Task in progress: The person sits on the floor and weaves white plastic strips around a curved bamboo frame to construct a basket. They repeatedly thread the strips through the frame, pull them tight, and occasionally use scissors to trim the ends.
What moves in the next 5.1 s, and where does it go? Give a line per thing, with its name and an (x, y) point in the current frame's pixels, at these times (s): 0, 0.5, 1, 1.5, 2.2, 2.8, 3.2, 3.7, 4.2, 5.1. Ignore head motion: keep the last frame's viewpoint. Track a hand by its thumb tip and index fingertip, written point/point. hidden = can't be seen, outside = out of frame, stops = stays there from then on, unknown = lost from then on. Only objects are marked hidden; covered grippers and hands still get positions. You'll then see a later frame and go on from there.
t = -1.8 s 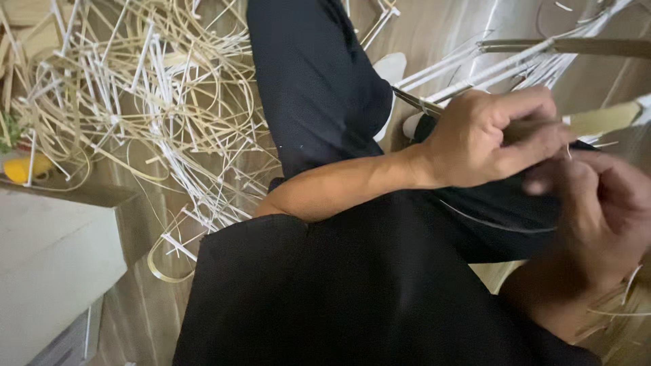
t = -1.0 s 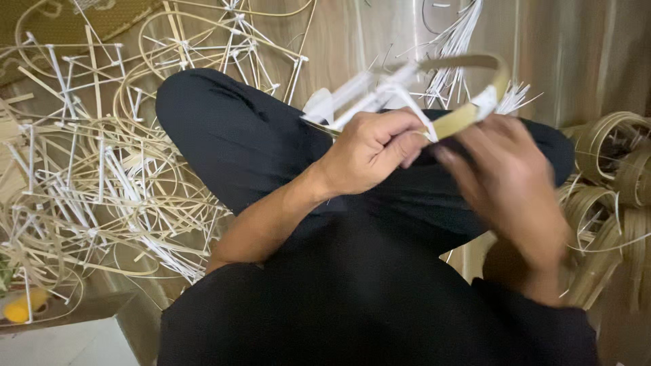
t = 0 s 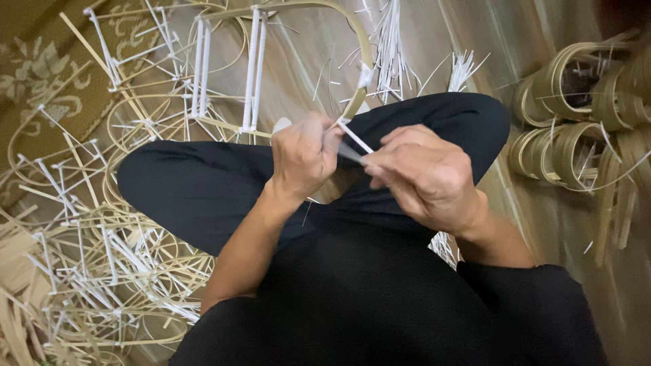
U-shaped bamboo frame with white crossbars: (275, 69) (339, 104) (348, 87) (384, 145) (307, 84) (234, 57) (233, 51) (263, 67) (316, 93) (322, 90)
thin white plastic binding strip: (354, 139) (277, 182) (345, 143) (334, 148) (337, 142) (340, 136) (283, 196) (327, 186) (310, 169) (361, 144)
left hand: (343, 124)/(328, 129) (298, 112)/(303, 125) (328, 138)/(320, 143) (349, 170)/(356, 175) (352, 149)/(347, 155) (330, 119)/(318, 115) (334, 120)/(324, 127) (331, 140)/(317, 142) (280, 112)/(284, 127) (314, 136)/(309, 139)
right hand: (369, 168)/(369, 161) (349, 158)/(347, 150) (359, 161)/(359, 131) (326, 126)/(324, 121) (324, 146)/(323, 117) (351, 159)/(353, 155) (324, 194)/(329, 188) (359, 174)/(366, 171) (346, 165)/(348, 159) (345, 142)/(344, 141)

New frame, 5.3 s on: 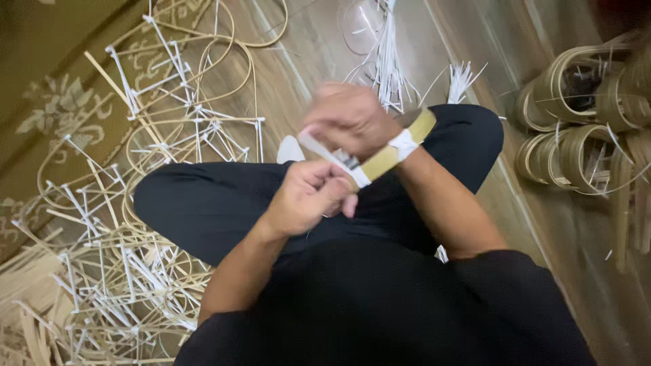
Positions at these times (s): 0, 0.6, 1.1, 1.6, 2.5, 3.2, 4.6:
U-shaped bamboo frame with white crossbars: (387, 153) (327, 116) (298, 89) (310, 119) (186, 103) (218, 231) (217, 258)
thin white plastic binding strip: (323, 153) (267, 131) (331, 135) (308, 132) (47, 62) (357, 152) (305, 155)
left hand: (340, 184)/(346, 191) (328, 153)/(337, 149) (291, 131)/(297, 137) (275, 133)/(282, 136) (27, 80)/(52, 78) (300, 130)/(312, 121) (300, 168)/(299, 160)
right hand: (308, 127)/(311, 127) (367, 165)/(360, 135) (363, 152)/(349, 142) (318, 138)/(307, 130) (427, 252)/(412, 212) (314, 130)/(302, 119) (316, 154)/(305, 146)

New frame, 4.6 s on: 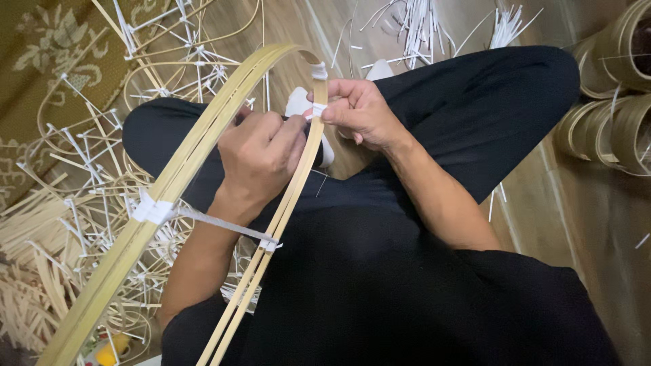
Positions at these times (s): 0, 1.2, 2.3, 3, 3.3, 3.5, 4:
U-shaped bamboo frame with white crossbars: (212, 219) (200, 219) (211, 222) (215, 220) (205, 220) (191, 209) (222, 0)
thin white plastic binding strip: (311, 113) (314, 114) (311, 128) (259, 128) hidden hidden hidden
left hand: (303, 127)/(302, 118) (310, 131)/(308, 124) (292, 97)/(292, 96) (297, 92)/(293, 94) (287, 112)/(288, 106) (307, 143)/(320, 147) outside/(95, 3)
right hand: (324, 113)/(313, 103) (322, 118)/(305, 88) (317, 133)/(312, 74) (318, 126)/(312, 71) (322, 130)/(312, 76) (317, 118)/(312, 61) (539, 120)/(544, 107)

